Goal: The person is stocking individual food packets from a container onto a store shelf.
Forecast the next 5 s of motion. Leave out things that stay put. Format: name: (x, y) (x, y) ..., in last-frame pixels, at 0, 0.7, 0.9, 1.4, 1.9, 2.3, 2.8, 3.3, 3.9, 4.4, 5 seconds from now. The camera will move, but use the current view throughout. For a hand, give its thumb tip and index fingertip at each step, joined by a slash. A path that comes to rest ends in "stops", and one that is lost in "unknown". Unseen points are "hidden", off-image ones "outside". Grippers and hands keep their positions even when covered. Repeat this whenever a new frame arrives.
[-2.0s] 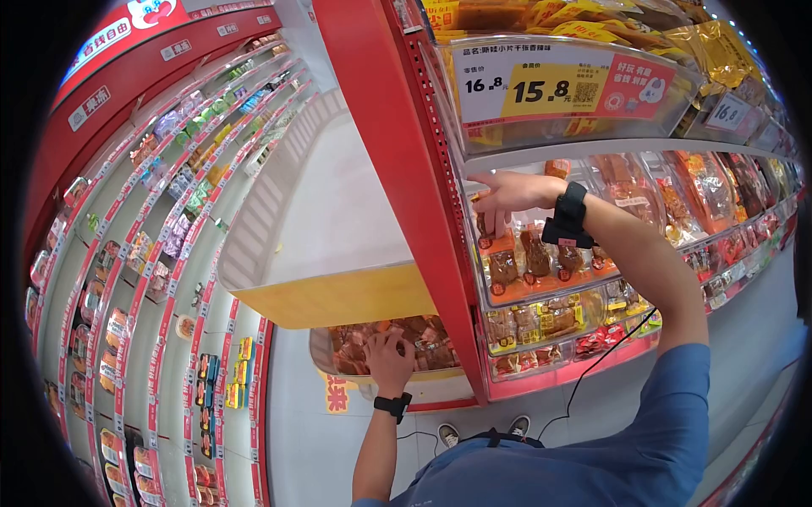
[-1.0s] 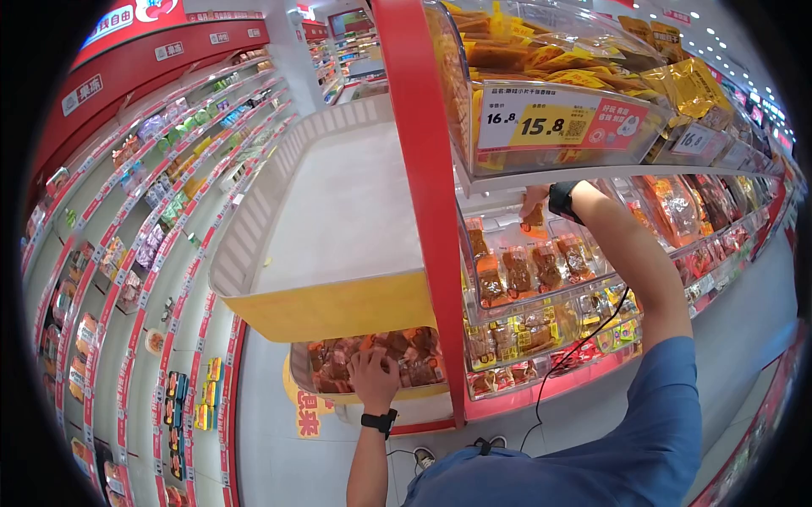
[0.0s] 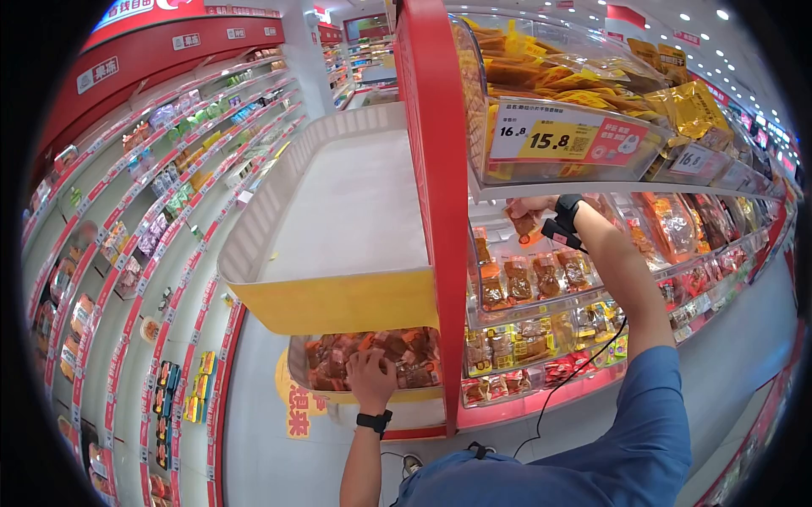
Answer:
orange-edged brown snack packet: (524, 223) (507, 250) stops
orange-edged brown snack packet: hidden hidden hidden hidden (366, 354) (432, 382) (533, 333) (536, 212) (535, 224) (539, 227) (529, 235)
left hand: (385, 361)/(382, 356) (397, 362)/(379, 350) (402, 368)/(379, 350) (379, 358)/(364, 344) (351, 356)/(348, 353) (394, 377)/(391, 374) (416, 367)/(417, 367) (417, 363)/(409, 354) (412, 360)/(406, 361) stops
right hand: (502, 216)/(502, 215) (499, 241)/(502, 221) (499, 240)/(504, 218) (523, 259)/(519, 232) (574, 352)/(571, 345) (465, 400)/(462, 375) (554, 334)/(549, 326) (546, 202)/(543, 201) (545, 227)/(554, 231) (562, 240)/(562, 228) (552, 258)/(550, 248)

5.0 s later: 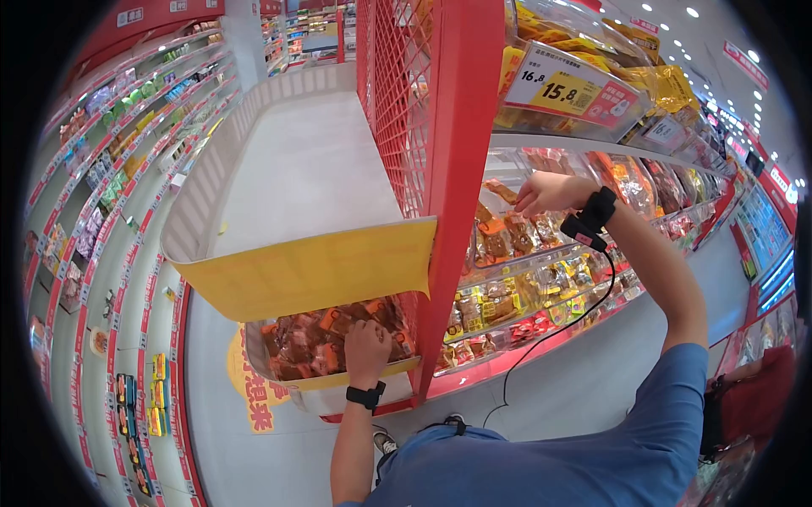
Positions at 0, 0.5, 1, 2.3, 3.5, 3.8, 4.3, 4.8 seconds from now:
orange-edged brown snack packet: hidden hidden hidden hidden (368, 328) (414, 348) (486, 331) (571, 206)
orange-edged brown snack packet: hidden hidden hidden hidden (365, 347) (402, 367) (373, 334) (358, 321)
left hand: (383, 332)/(377, 334) (385, 331)/(379, 333) (385, 331)/(380, 333) (380, 331)/(371, 330) (350, 342)/(332, 324) (391, 356)/(376, 334) (347, 335)/(347, 337) (354, 329)/(355, 332)
right hand: (527, 215)/(522, 206) (508, 207)/(511, 205) (472, 224)/(496, 210) (495, 205)/(504, 182) (533, 345)/(527, 336) (450, 369)/(453, 357) (517, 321)/(511, 322) (599, 202)/(593, 209)

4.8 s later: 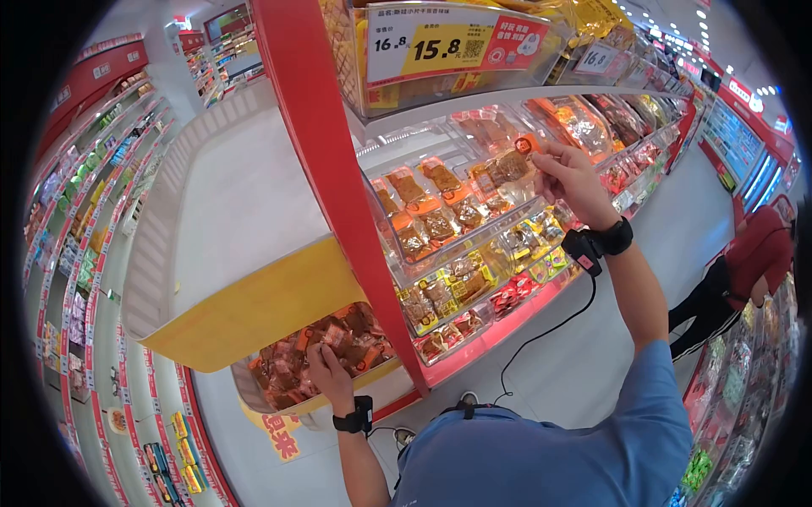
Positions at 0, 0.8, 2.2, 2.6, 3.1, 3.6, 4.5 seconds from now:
orange-edged brown snack packet: (506, 167) (511, 164) (467, 143) (467, 149) (465, 158) (462, 168) (468, 169)
orange-edged brown snack packet: (326, 337) (334, 343) (327, 338) (327, 337) (329, 336) (327, 335) (439, 358)
left hand: (324, 347)/(327, 349) (330, 345)/(332, 347) (335, 346)/(337, 346) (335, 343)/(336, 343) (338, 346)/(339, 346) (338, 346)/(339, 344) (397, 356)/(399, 347)
right hand: (537, 155)/(533, 164) (545, 181)/(536, 176) (479, 144)/(474, 138) (461, 138)/(460, 134) (478, 154)/(475, 147) (476, 176)/(475, 169) (464, 359)/(459, 352)

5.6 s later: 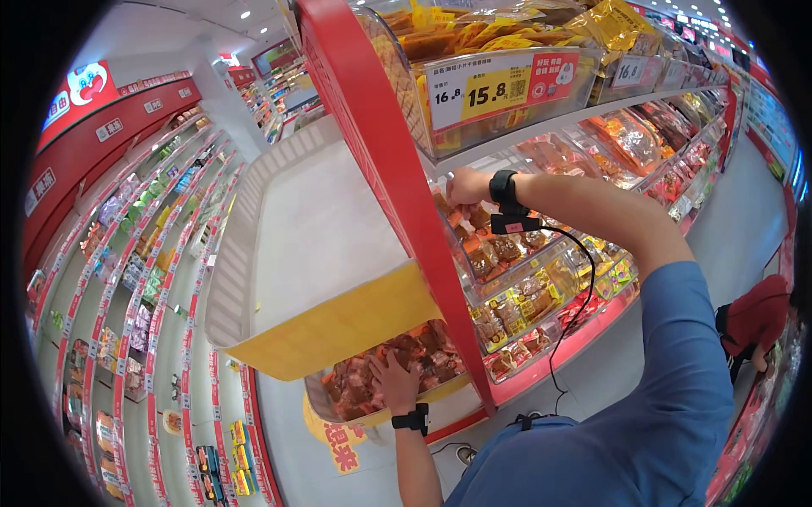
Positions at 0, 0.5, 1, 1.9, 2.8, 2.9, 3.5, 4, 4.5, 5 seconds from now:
orange-edged brown snack packet: hidden hidden hidden hidden hidden hidden hidden hidden (440, 395) (535, 276)
left hand: (413, 367)/(388, 352) (413, 370)/(390, 355) (424, 367)/(388, 349) (399, 360)/(385, 353) (400, 358)/(387, 349) (399, 358)/(386, 349) (411, 366)/(399, 357) (401, 361)/(388, 351) (447, 400)/(433, 386) (413, 378)/(404, 371)
right hand: (449, 204)/(452, 207) (514, 232)/(507, 219) (614, 273)/(613, 263) (558, 230)/(545, 225) (454, 215)/(456, 196) (448, 215)/(452, 198) (495, 213)/(483, 195) (527, 243)/(516, 231) (502, 387)/(478, 360) (545, 302)/(534, 249)

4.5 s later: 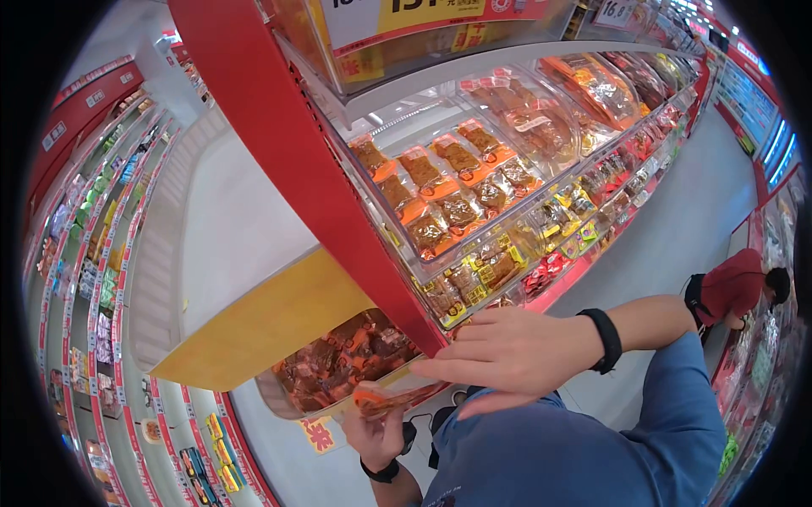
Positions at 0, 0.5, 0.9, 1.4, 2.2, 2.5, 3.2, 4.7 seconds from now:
orange-edged brown snack packet: (391, 397) (501, 251) (495, 200) (510, 127) (506, 137) (451, 132) (420, 147) (397, 144)
left hand: (400, 401)/(381, 387) (364, 365)/(354, 357) (378, 368)/(363, 358) (369, 364)/(363, 365) (365, 363)/(362, 365) (371, 364)/(363, 367) (362, 362)/(357, 362) (331, 364)/(329, 360)
right hand: (463, 397)/(429, 369) (513, 287)/(497, 216) (508, 230)/(499, 147) (526, 143)/(521, 116) (517, 146)/(524, 132) (457, 112)/(465, 115) (406, 137)/(416, 134) (535, 305)/(533, 302)

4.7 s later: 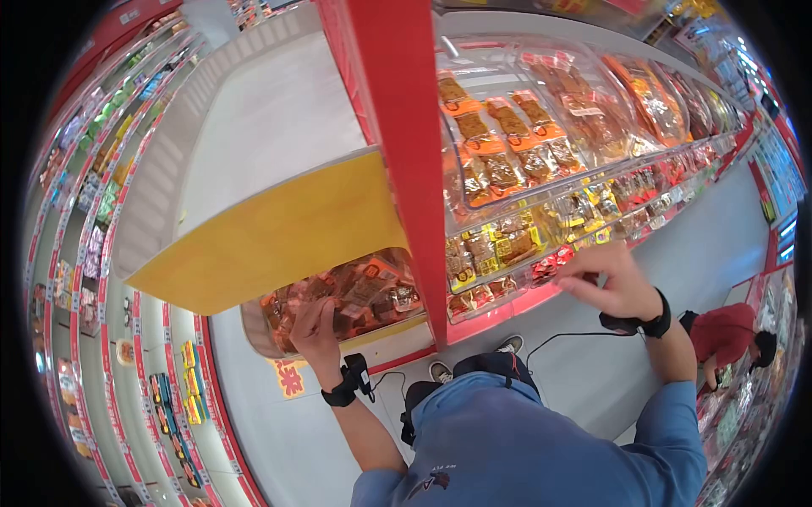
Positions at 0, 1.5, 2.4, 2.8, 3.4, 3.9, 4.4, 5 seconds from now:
orange-edged brown snack packet: (362, 289) (561, 216) (531, 112) (544, 125) (530, 71) (483, 83) (476, 90) (488, 83)
orange-edged brown snack packet: (332, 289) (365, 301) (365, 289) stops
left hand: (329, 305)/(327, 300) (350, 293)/(351, 290) stops
right hand: (565, 285)/(563, 281) (565, 225)/(553, 219) (531, 106)/(516, 77) (549, 132)/(517, 108) (544, 88)/(540, 79) (491, 72)/(484, 67) (492, 90)/(488, 80) (522, 105)/(504, 87)

